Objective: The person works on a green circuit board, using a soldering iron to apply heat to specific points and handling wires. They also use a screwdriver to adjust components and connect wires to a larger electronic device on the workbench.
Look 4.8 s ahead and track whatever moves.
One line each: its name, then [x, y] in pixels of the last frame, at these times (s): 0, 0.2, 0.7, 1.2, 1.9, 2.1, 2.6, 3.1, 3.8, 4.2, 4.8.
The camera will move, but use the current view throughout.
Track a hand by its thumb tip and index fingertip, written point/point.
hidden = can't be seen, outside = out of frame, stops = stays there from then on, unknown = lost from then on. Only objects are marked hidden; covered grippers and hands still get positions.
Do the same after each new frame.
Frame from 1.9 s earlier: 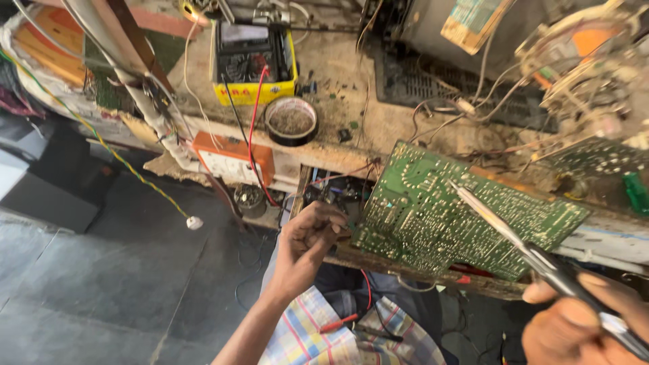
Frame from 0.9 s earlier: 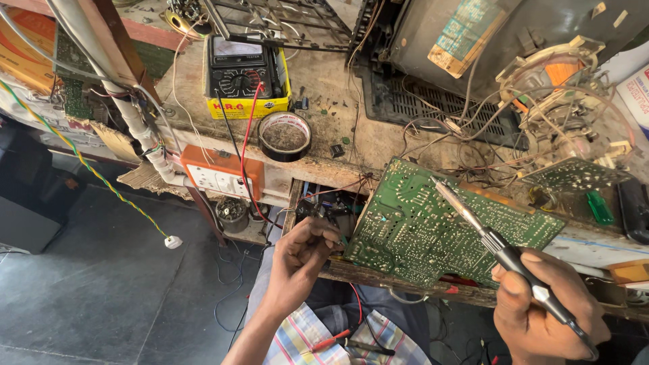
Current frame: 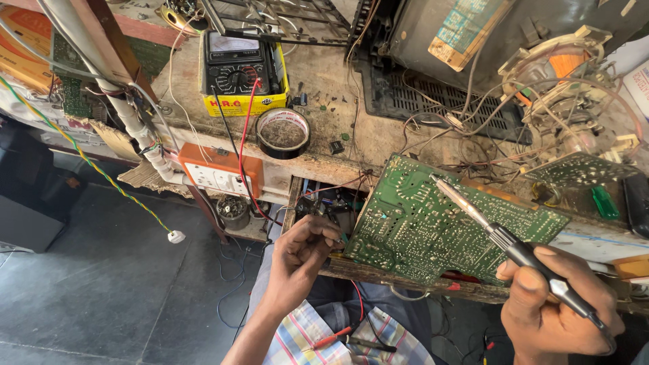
black-handled soldering iron: [509, 243] [514, 244] [513, 244] [518, 241] [527, 236] [521, 236] [518, 239] [515, 239] [513, 243] [618, 285] [617, 273]
right hand: [529, 264]/[541, 254] [532, 267]/[549, 254] [532, 264]/[546, 251] [538, 265]/[539, 256] [563, 262]/[549, 253] [554, 261]/[552, 246] [548, 262]/[545, 239] [546, 261]/[538, 239] [542, 263]/[545, 243] outside/[639, 301] outside/[630, 301]

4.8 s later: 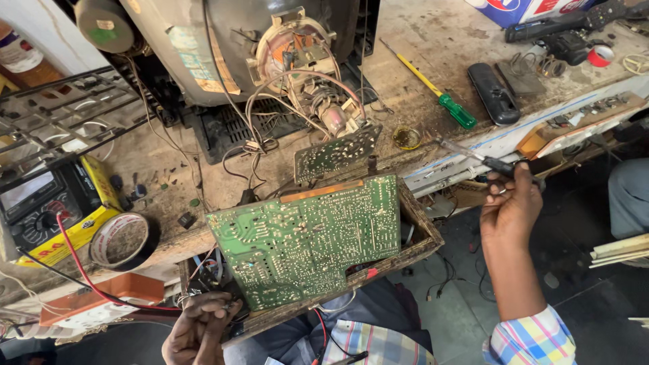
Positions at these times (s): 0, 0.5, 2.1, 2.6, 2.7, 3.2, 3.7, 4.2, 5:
small yellow flux tin: [407, 137] [407, 137] hidden hidden [363, 274] [281, 310] [279, 316] [278, 316] [296, 323]
small black electronic component: hidden hidden hidden [235, 305] [234, 306] [257, 320] [264, 317] [266, 318] hidden
left hand: [222, 310]/[221, 311] [221, 312]/[219, 312] [224, 314]/[221, 304] [227, 312]/[226, 303] [226, 313]/[225, 303] [254, 328]/[247, 316] [261, 326]/[256, 313] [263, 326]/[258, 315] [243, 334]/[236, 323]
right hand: [525, 165]/[515, 181] [522, 165]/[511, 173] [380, 174]/[390, 148] unknown

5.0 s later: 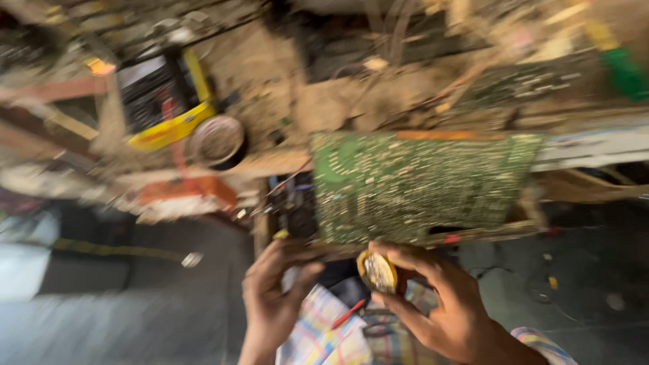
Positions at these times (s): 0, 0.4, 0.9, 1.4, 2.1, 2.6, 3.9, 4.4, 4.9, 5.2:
large green circuit board: [421, 186] [421, 186] [423, 186] [430, 210] [430, 185] [416, 174] [395, 159] stops
small yellow flux tin: [377, 271] [595, 108] [557, 97] [528, 89] stops
small black electronic component: hidden hidden hidden hidden hidden hidden [390, 255] [380, 265] [369, 268] [366, 237]
left hand: [317, 266]/[311, 255] [280, 230]/[285, 223] [297, 192]/[293, 175] [307, 233]/[297, 229] [308, 239]/[304, 241] [312, 235]/[314, 220] [369, 291]/[358, 280] [365, 282]/[357, 263] [356, 280]/[358, 268] [350, 272]/[353, 253]
right hand: [385, 294]/[400, 249] [590, 119]/[634, 101] [563, 141]/[563, 141] [567, 198]/[543, 203] [566, 193]/[548, 165] [516, 195]/[509, 161] [397, 264]/[395, 245] [395, 261]/[393, 247] [381, 267]/[381, 250] [374, 240]/[373, 230]

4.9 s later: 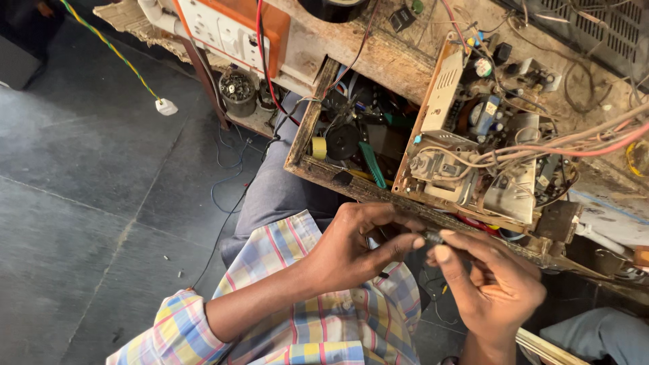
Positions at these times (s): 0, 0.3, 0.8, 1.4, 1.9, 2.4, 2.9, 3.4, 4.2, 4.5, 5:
large green circuit board: [487, 142] [487, 142] [487, 142] [487, 142] [487, 142] [487, 142] [488, 174] [477, 173] [476, 175] [458, 179] [475, 196]
small black electronic component: [432, 238] [445, 205] [435, 200] [444, 203] hidden hidden hidden hidden hidden hidden hidden
left hand: [416, 242]/[418, 230] [408, 230]/[412, 211] [406, 229]/[412, 212] [415, 229]/[419, 214] [418, 228]/[421, 215] [407, 228]/[414, 213] [409, 223]/[436, 219] [409, 223]/[438, 225] [419, 225]/[446, 224] [417, 219]/[450, 223] [446, 247]/[490, 251]
right hand: [444, 244]/[455, 228] [453, 214]/[464, 204] [441, 207]/[450, 200] [446, 212]/[456, 200] [448, 209]/[456, 200] [450, 221]/[463, 211] [436, 315]/[449, 289] [462, 289]/[471, 266] [557, 237]/[568, 224] [548, 242]/[565, 223] [551, 236]/[564, 223]

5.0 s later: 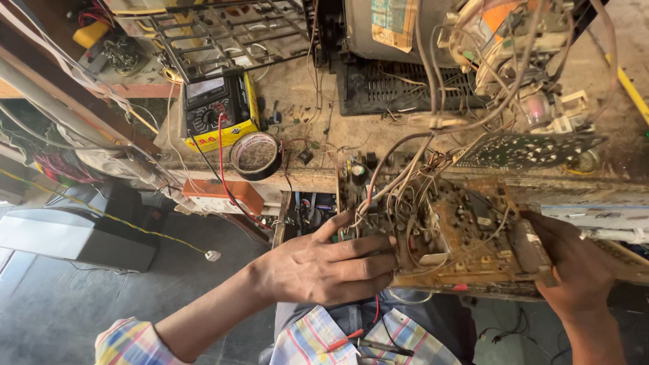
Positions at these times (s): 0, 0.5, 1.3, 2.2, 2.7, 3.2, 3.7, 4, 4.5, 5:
large green circuit board: [444, 228] [452, 265] [446, 232] [453, 220] [425, 230] [419, 229] [421, 228] stops
left hand: [360, 287]/[388, 278] [351, 327]/[361, 274] [386, 167]/[395, 161] [376, 160]/[387, 156] [393, 153]/[399, 160] [389, 151]/[396, 159] [386, 153]/[394, 159] stops
right hand: [528, 237]/[532, 221] [534, 279]/[547, 263] [547, 260]/[549, 250] [543, 256]/[551, 239] outside outside outside outside outside outside

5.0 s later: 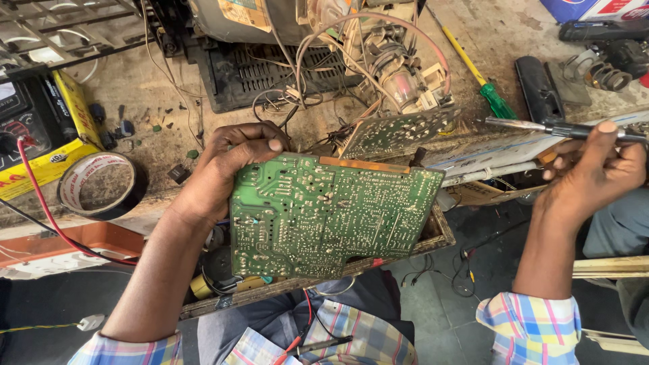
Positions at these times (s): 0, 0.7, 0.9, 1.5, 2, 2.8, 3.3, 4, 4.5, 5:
black-handled soldering iron: [565, 130] [559, 128] [562, 130] [493, 197] [376, 199] [369, 204] [361, 203] [365, 202] [364, 204] [405, 205]
large green circuit board: [332, 216] [330, 215] [328, 215] [313, 224] [299, 228] stops
left hand: [271, 151]/[281, 152] [271, 150]/[281, 151] [268, 148]/[279, 151] [259, 148]/[276, 150] stops
right hand: [605, 130]/[590, 148] [600, 125]/[586, 143] [607, 136]/[587, 149] [547, 210]/[521, 208] [422, 202]/[412, 202] [413, 205]/[400, 206] [406, 210]/[395, 203] [410, 211]/[398, 206] [408, 211]/[399, 206] [468, 226]/[443, 221]

